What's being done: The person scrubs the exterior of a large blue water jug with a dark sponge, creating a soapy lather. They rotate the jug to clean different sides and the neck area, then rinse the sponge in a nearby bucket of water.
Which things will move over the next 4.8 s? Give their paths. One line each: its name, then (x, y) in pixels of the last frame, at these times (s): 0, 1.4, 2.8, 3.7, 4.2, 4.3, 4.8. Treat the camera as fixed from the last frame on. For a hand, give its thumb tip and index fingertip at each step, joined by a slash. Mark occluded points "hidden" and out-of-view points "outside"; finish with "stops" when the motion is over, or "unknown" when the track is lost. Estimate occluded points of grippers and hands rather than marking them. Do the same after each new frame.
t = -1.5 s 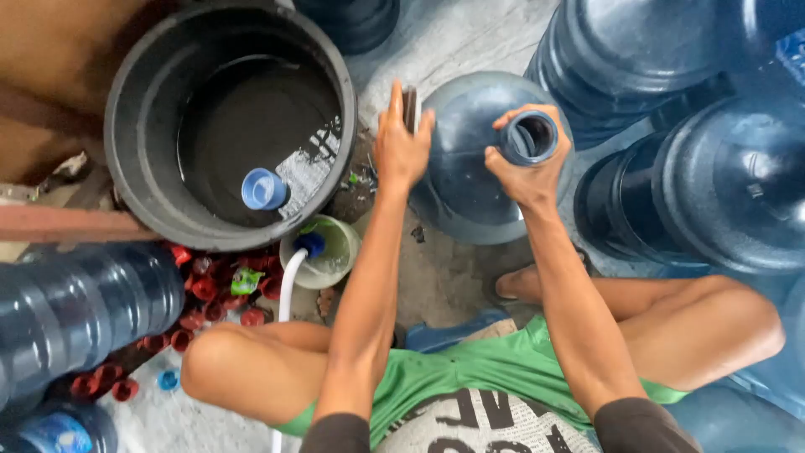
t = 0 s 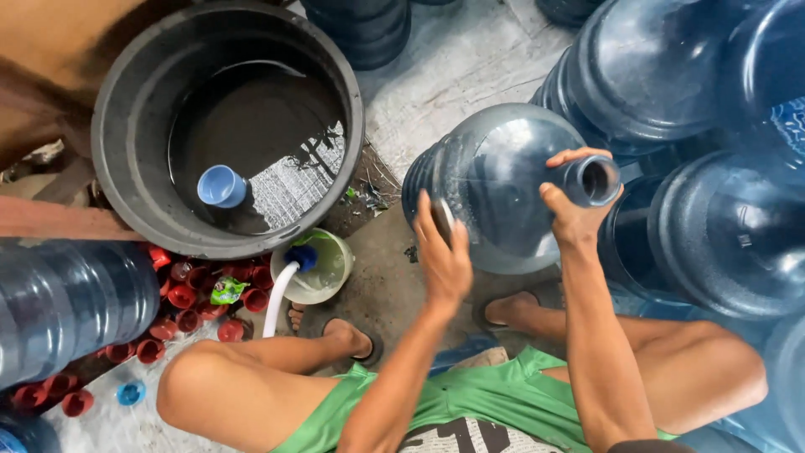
large blue water jug: (497, 189) (493, 191) (461, 190) (492, 194) (494, 190) (496, 183) (485, 185)
dark scrub brush: (443, 220) (419, 139) (393, 208) (438, 138) (423, 142) (444, 194) (475, 216)
left hand: (458, 223)/(422, 191) (445, 147)/(414, 111) (413, 211)/(375, 185) (453, 153)/(430, 114) (443, 151)/(414, 114) (461, 206)/(428, 167) (491, 231)/(487, 193)
right hand: (541, 180)/(564, 163) (520, 186)/(546, 168) (491, 164)/(516, 134) (560, 187)/(581, 160) (562, 179)/(581, 148) (563, 167)/(584, 139) (545, 176)/(565, 147)

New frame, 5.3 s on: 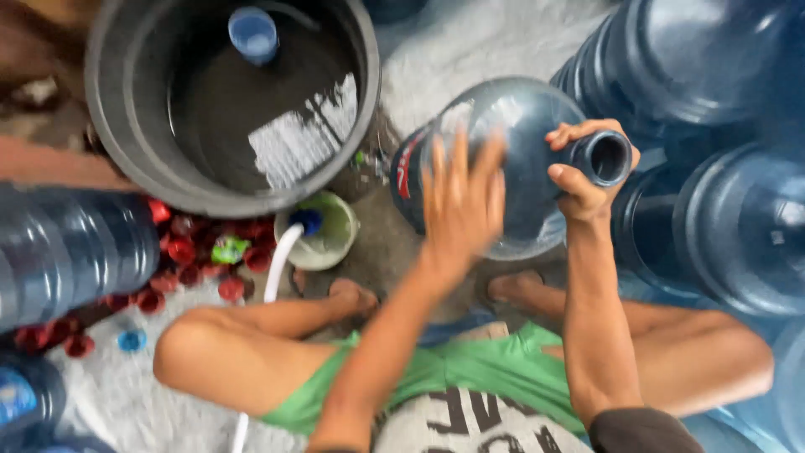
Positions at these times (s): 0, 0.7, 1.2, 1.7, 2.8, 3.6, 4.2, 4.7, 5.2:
large blue water jug: (503, 164) (500, 163) (490, 157) (488, 154) (496, 160) (485, 172) (492, 167) (485, 170) (471, 177)
dark scrub brush: (475, 170) (478, 181) (498, 204) (472, 191) (486, 186) (486, 182) (484, 195) (451, 190) (397, 200)
left hand: (499, 174)/(504, 139) (501, 180)/(510, 141) (508, 223)/(508, 180) (490, 209)/(487, 166) (491, 201)/(469, 158) (479, 188)/(488, 142) (479, 210)/(477, 167) (463, 200)/(443, 160) (407, 210)/(380, 171)
right hand: (544, 166)/(570, 140) (558, 146)/(581, 121) (552, 147)/(579, 126) (509, 145)/(544, 122) (484, 139)/(520, 113) (499, 178)/(535, 144) (508, 170)/(542, 139) (485, 153)/(519, 128) (571, 132)/(601, 122)

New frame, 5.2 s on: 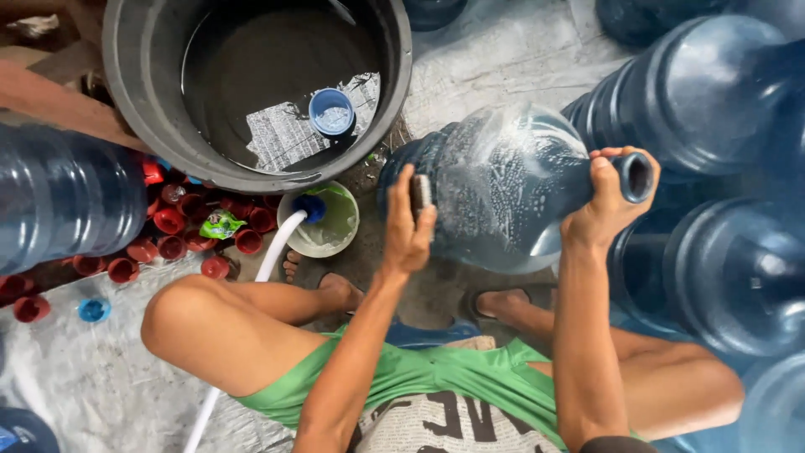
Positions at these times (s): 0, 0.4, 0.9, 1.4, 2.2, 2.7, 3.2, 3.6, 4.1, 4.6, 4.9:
large blue water jug: (497, 186) (513, 189) (508, 190) (530, 195) (543, 176) (540, 176) (517, 198) (528, 208) (523, 207) (533, 175) (528, 174)
dark scrub brush: (421, 198) (452, 185) (494, 167) (540, 148) (497, 121) (525, 103) (507, 188) (506, 153) (509, 208) (488, 198) (482, 143)
left hand: (430, 209)/(410, 167) (345, 213)/(336, 204) (353, 220)/(337, 211) (554, 173)/(549, 110) (518, 127)/(490, 83) (544, 112)/(528, 60) (526, 207)/(528, 163) (517, 169)/(510, 113) (517, 221)/(510, 171) (505, 217)/(503, 176) (496, 158)/(488, 118)
right hand: (601, 157)/(629, 153) (639, 182)/(662, 183) (608, 192)/(643, 177) (636, 181)/(668, 178) (646, 169)/(666, 164) (623, 153)/(650, 153) (590, 171)/(617, 168) (625, 198)/(647, 188) (610, 185)/(636, 178) (537, 132)/(571, 123) (534, 127)/(569, 117)

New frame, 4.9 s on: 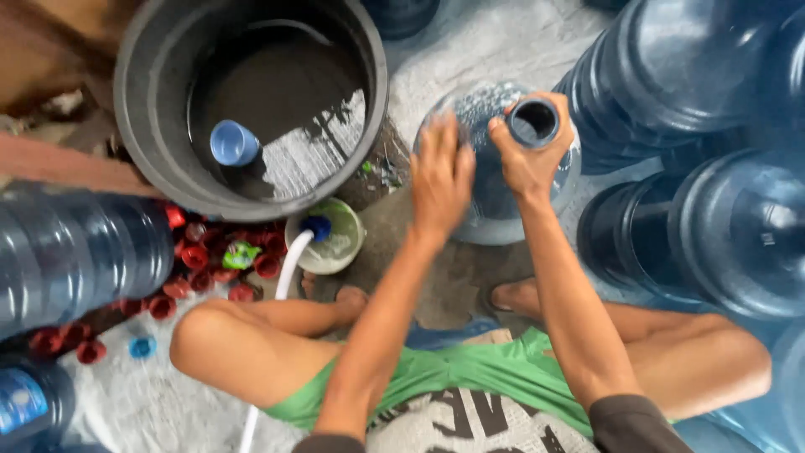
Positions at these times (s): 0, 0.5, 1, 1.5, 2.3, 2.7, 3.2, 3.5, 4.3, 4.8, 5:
large blue water jug: (497, 164) (505, 152) (501, 152) (507, 156) (508, 148) (508, 151) stops
dark scrub brush: (453, 141) (479, 203) (481, 214) (576, 134) (545, 181) (585, 164) (582, 137) (576, 123) (577, 155) (537, 226) (583, 166)
left hand: (470, 153)/(454, 116) (452, 178)/(484, 175) (544, 152)/(533, 109) (545, 150)/(529, 115) (512, 142)/(515, 113) (537, 151)/(515, 107) (536, 155)/(514, 113) (535, 153)/(514, 114) (536, 160)/(519, 126) (541, 150)/(523, 127) (544, 152)/(520, 127)
right hand: (494, 118)/(524, 102) (458, 233)/(472, 185) (448, 233)/(484, 183) (555, 146)/(591, 114) (506, 201)/(553, 150) (566, 171)/(599, 145) (566, 146)/(585, 118) (587, 104)/(581, 96) (590, 145)/(595, 134) (498, 243)/(548, 205) (555, 171)/(600, 139)

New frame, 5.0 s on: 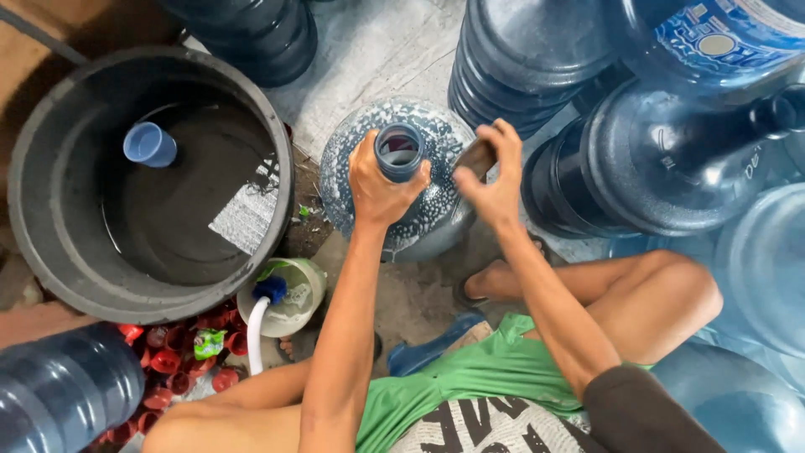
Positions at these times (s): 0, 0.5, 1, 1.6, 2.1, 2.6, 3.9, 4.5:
dark scrub brush: (475, 161) (467, 215) (472, 221) (475, 218) (460, 234) (474, 198) (430, 101) (434, 203)
left hand: (428, 164)/(397, 148) (427, 167)/(398, 146) (428, 162)/(399, 143) (429, 155)/(399, 143) (427, 157)/(397, 145) (425, 159)/(395, 142) (357, 174)/(348, 136) (360, 170)/(358, 138)
right hand: (452, 174)/(481, 131) (443, 242)/(473, 188) (459, 225)/(498, 199) (476, 220)/(495, 202) (426, 262)/(471, 214) (449, 213)/(486, 171) (408, 125)/(416, 83) (415, 244)/(421, 182)

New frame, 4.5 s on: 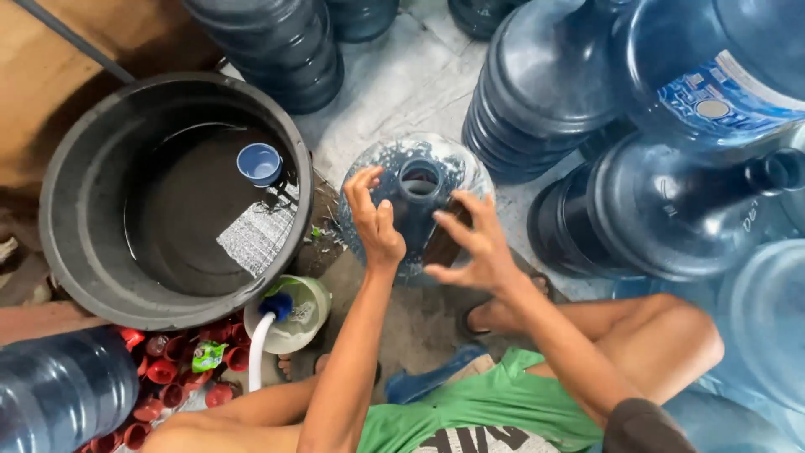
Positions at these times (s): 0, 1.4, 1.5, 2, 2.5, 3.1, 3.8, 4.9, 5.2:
large blue water jug: (418, 205) (391, 215) (393, 212) (413, 205) (408, 192) (392, 191) stops
dark scrub brush: (447, 234) (470, 153) (469, 189) (488, 238) (478, 233) (464, 226) (464, 242) (476, 211) (443, 220)
left hand: (381, 199)/(381, 170) (362, 209)/(359, 178) (370, 204)/(366, 173) (428, 217)/(401, 165) (429, 160)/(410, 149) (413, 150)/(381, 147) (409, 169)/(391, 157) (406, 155)/(384, 144) (407, 157)/(386, 148)
right hand: (425, 272)/(435, 214) (464, 170)/(459, 135) (458, 205)/(470, 164) (473, 254)/(511, 217) (483, 239)/(501, 216) (468, 227)/(492, 207) (460, 245)/(491, 226) (463, 218)/(501, 188) (420, 248)/(456, 193)

